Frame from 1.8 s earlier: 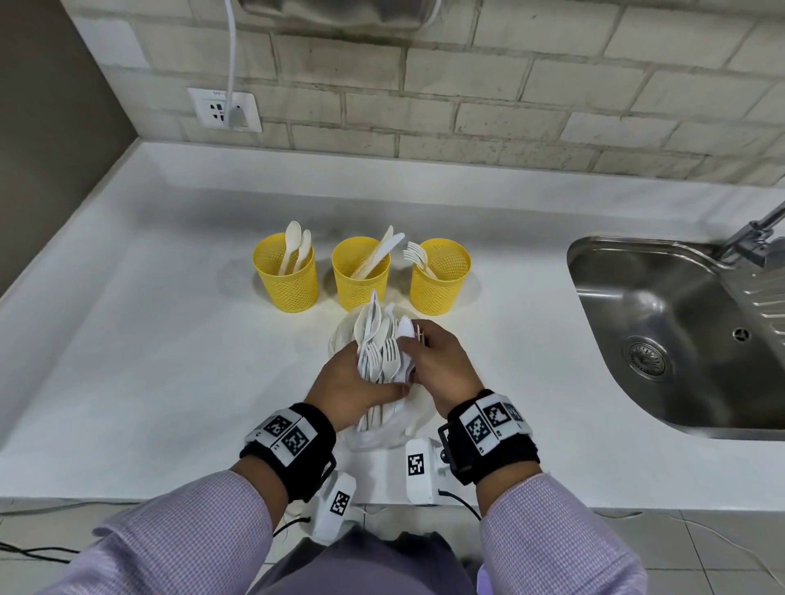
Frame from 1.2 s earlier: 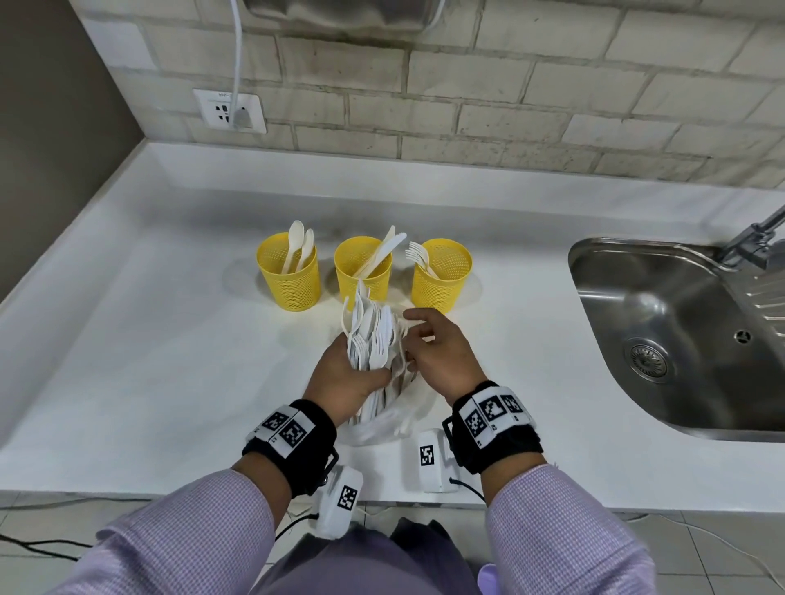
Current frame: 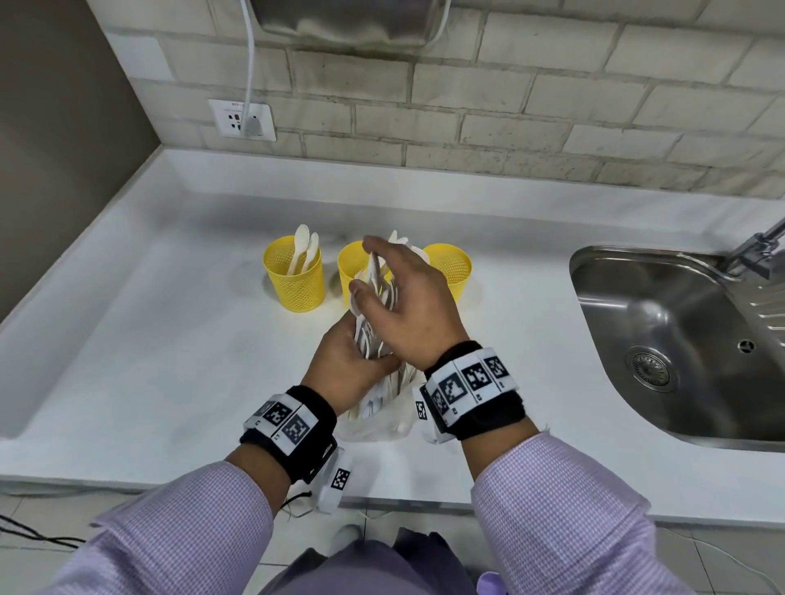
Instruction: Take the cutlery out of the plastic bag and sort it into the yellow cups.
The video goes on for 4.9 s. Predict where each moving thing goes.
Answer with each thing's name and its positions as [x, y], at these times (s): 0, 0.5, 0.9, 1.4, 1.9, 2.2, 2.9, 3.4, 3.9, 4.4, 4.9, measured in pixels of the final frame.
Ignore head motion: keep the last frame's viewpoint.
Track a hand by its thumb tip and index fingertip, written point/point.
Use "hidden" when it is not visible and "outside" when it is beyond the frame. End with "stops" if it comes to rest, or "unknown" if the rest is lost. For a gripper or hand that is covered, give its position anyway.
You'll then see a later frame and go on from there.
bunch of mixed white plastic cutlery: [374, 325] [370, 306] [374, 286] [386, 284] [373, 229] [419, 251] [419, 236] [432, 219] [412, 217] [396, 214] [396, 211]
bunch of white plastic forks: hidden hidden hidden hidden hidden hidden hidden hidden hidden [454, 175] [541, 133]
left hand: [401, 356]/[387, 309] [392, 328]/[379, 292] [403, 315]/[393, 277] [426, 339]/[425, 298] [420, 255]/[415, 241] [458, 287]/[453, 261] [451, 260]/[452, 251] [467, 244]/[464, 238] [444, 241]/[448, 223] [436, 231]/[433, 223] [433, 236]/[432, 219]
right hand: [358, 282]/[366, 242] [411, 279]/[426, 242] [350, 368]/[349, 322] [384, 351]/[378, 321] [423, 270]/[378, 275] [441, 253]/[399, 251] [552, 217]/[527, 213] [503, 212]/[496, 180] [470, 193]/[464, 193] [478, 152]/[473, 157] [562, 107]/[542, 111]

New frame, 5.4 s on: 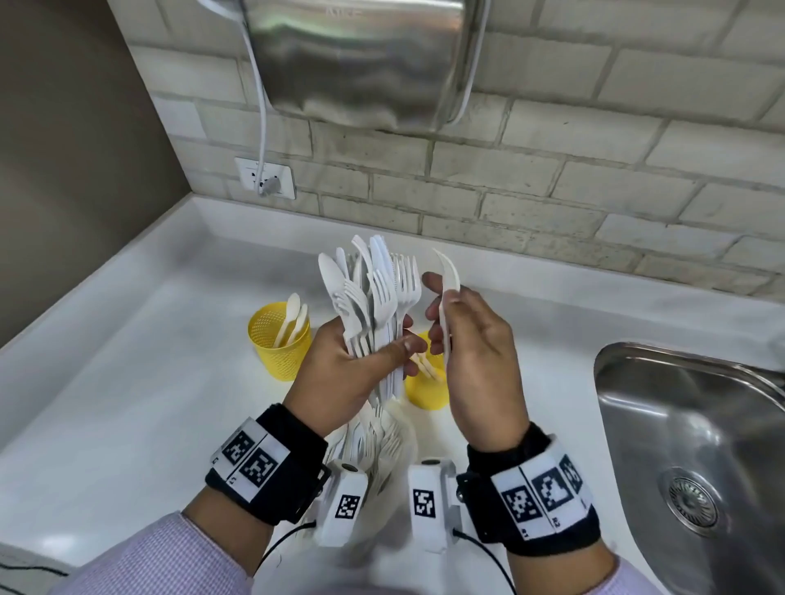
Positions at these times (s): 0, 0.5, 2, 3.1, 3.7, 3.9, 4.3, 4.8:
bunch of white plastic forks: [448, 301] [468, 304] [466, 279] [493, 275] [496, 262] [540, 256] [465, 269] [499, 264]
left hand: [410, 339]/[407, 326] [413, 339]/[413, 330] [415, 345]/[414, 327] [409, 342]/[413, 325] [415, 341]/[420, 330] [414, 343]/[418, 334] [422, 349]/[423, 337] [421, 347]/[418, 339]
right hand: [449, 295]/[423, 283] [442, 289]/[441, 293] [416, 291]/[421, 299] [446, 268]/[434, 298] [486, 233]/[449, 274] [547, 216]/[515, 259] [426, 281]/[430, 315] [459, 259]/[426, 288]

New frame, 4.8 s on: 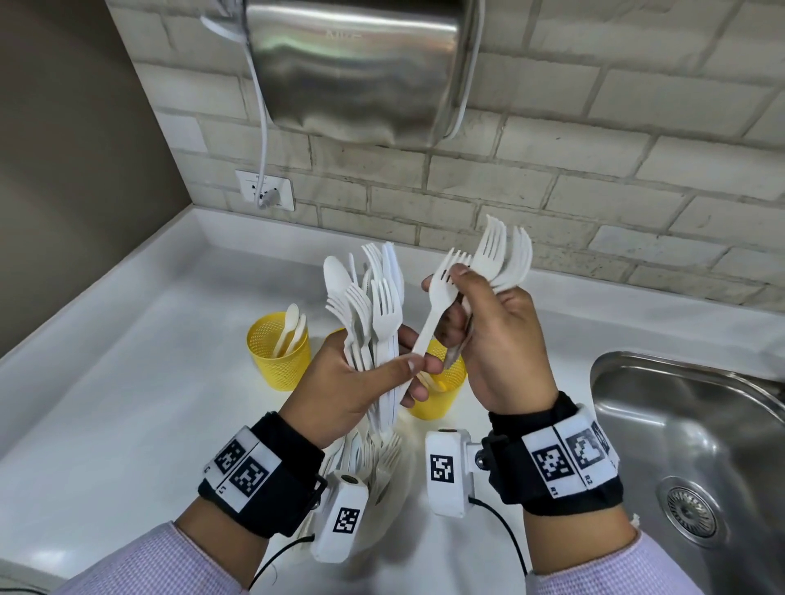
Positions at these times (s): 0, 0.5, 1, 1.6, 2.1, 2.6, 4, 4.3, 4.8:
bunch of mixed white plastic cutlery: [370, 324] [374, 324] [382, 313] [385, 312] [390, 315] [403, 318] stops
bunch of white plastic forks: [493, 276] [515, 284] [454, 307] [466, 306] [493, 292] [497, 281] [542, 279] [521, 289] [499, 288]
left hand: [417, 357]/[415, 349] [420, 354]/[418, 346] [405, 355]/[414, 356] [419, 342]/[436, 315] [428, 345]/[421, 357] [421, 349]/[418, 355] [399, 352]/[402, 317] [399, 351]/[397, 314] [397, 354]/[393, 314]
right hand: [454, 271]/[422, 300] [501, 253]/[490, 293] [396, 332]/[413, 325] [405, 319]/[411, 323] [434, 304]/[436, 316] [450, 278]/[448, 301] [516, 262]/[508, 245] [467, 278]/[460, 287] [435, 293]/[439, 301]

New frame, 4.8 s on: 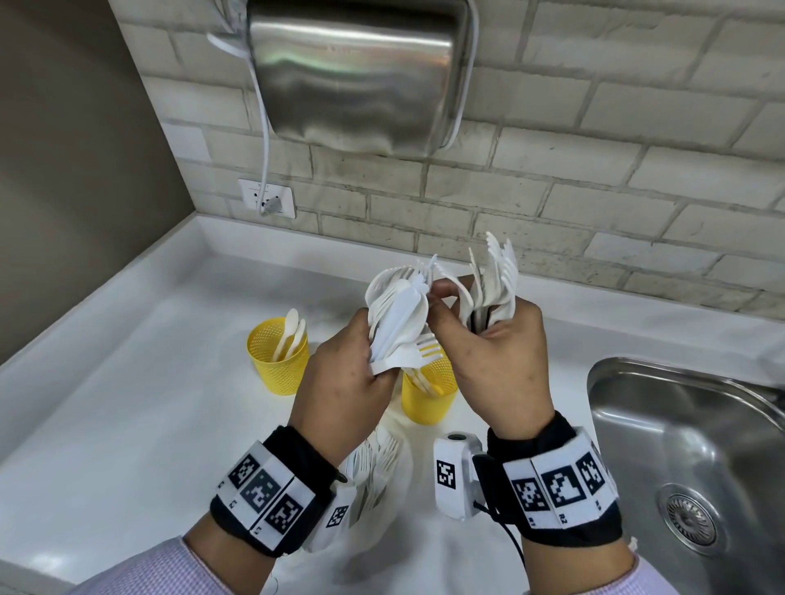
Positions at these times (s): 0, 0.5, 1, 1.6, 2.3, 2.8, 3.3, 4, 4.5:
bunch of mixed white plastic cutlery: [399, 319] [408, 324] [417, 323] [392, 306] [394, 306] [399, 306] [378, 313] [390, 316] [390, 315]
bunch of white plastic forks: [491, 292] [525, 276] [614, 291] [495, 334] [503, 322] [570, 330] [602, 314] [503, 296] [507, 299]
left hand: [393, 357]/[390, 318] [395, 360]/[395, 335] [408, 363]/[401, 338] [386, 343]/[376, 324] [395, 342]/[383, 321] [397, 341]/[381, 321] [412, 337]/[424, 336] [418, 348]/[408, 370] [418, 334]/[418, 358]
right hand: [429, 297]/[432, 304] [456, 276]/[468, 301] [593, 268]/[575, 267] [424, 337]/[436, 329] [424, 322]/[439, 343] [536, 286]/[504, 291] [555, 281]/[567, 289] [430, 310]/[437, 300] [449, 306]/[451, 348]

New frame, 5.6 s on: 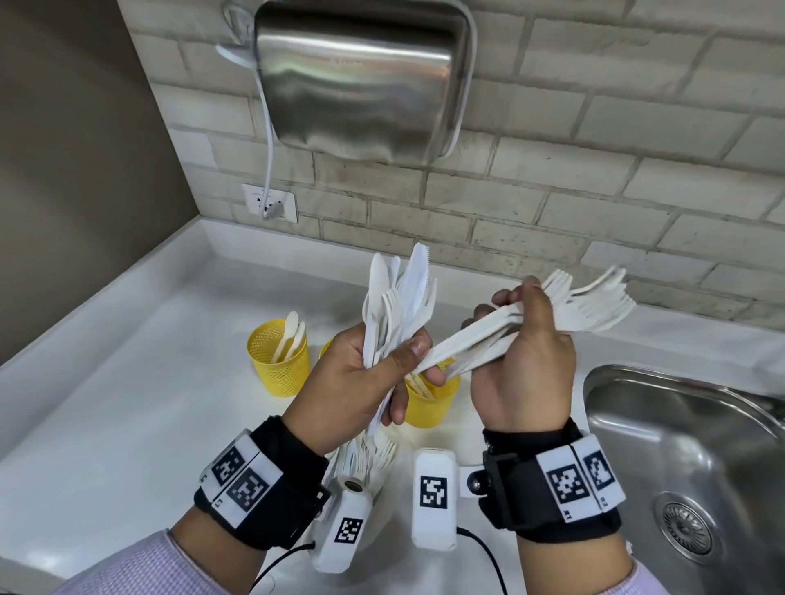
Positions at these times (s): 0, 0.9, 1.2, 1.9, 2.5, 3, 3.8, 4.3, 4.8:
bunch of mixed white plastic cutlery: [392, 315] [413, 329] [425, 335] [408, 307] [413, 306] [419, 307] [413, 303] [404, 293] [431, 305]
bunch of white plastic forks: [540, 319] [545, 299] [544, 297] [612, 304] [523, 319] [527, 312] [526, 321] [527, 331] [597, 325]
left hand: [417, 340]/[418, 357] [432, 345]/[445, 347] [444, 353]/[439, 367] [405, 327]/[411, 310] [417, 330]/[402, 315] [424, 334]/[403, 324] [426, 328]/[436, 318] [418, 319]/[416, 313] [418, 330]/[409, 310]
right hand: [523, 281]/[513, 298] [472, 286]/[482, 307] [479, 293]/[478, 309] [565, 257]/[559, 283] [456, 309]/[459, 329] [458, 298]/[465, 319] [460, 300]/[462, 319] [491, 294]/[464, 302] [576, 277]/[577, 310]

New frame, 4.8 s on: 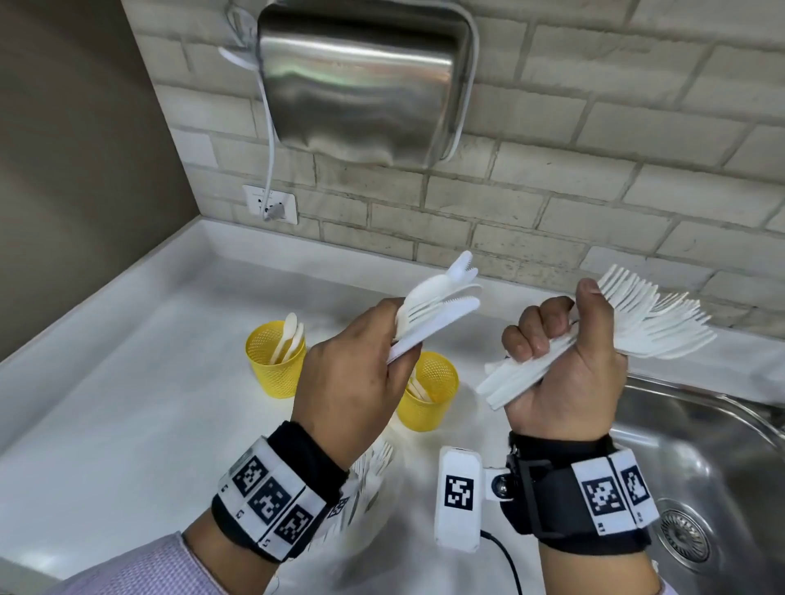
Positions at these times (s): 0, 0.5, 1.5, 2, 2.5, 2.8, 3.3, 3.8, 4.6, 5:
bunch of mixed white plastic cutlery: [429, 309] [415, 304] [394, 322] [391, 316] [383, 296] [371, 309] [366, 317] [358, 337] [329, 327] [228, 329]
bunch of white plastic forks: [595, 331] [541, 313] [463, 304] [481, 297] [588, 305] [568, 323] [519, 310] [491, 306] [571, 290] [569, 317]
left hand: [416, 334]/[408, 314] [394, 337]/[392, 304] [392, 339]/[394, 308] [384, 337]/[385, 304] [389, 316]/[385, 321] [411, 322]/[398, 348] [391, 309]/[387, 353] [383, 306]/[398, 342] [355, 299]/[349, 336] [256, 310]/[252, 341]
right hand: [575, 283]/[575, 316] [456, 314]/[458, 337] [409, 322]/[414, 333] [420, 299]/[427, 306] [564, 261]/[555, 253] [580, 273]/[561, 282] [495, 273]/[488, 255] [422, 282]/[450, 272] [496, 272]/[523, 279] [515, 302]/[538, 313]

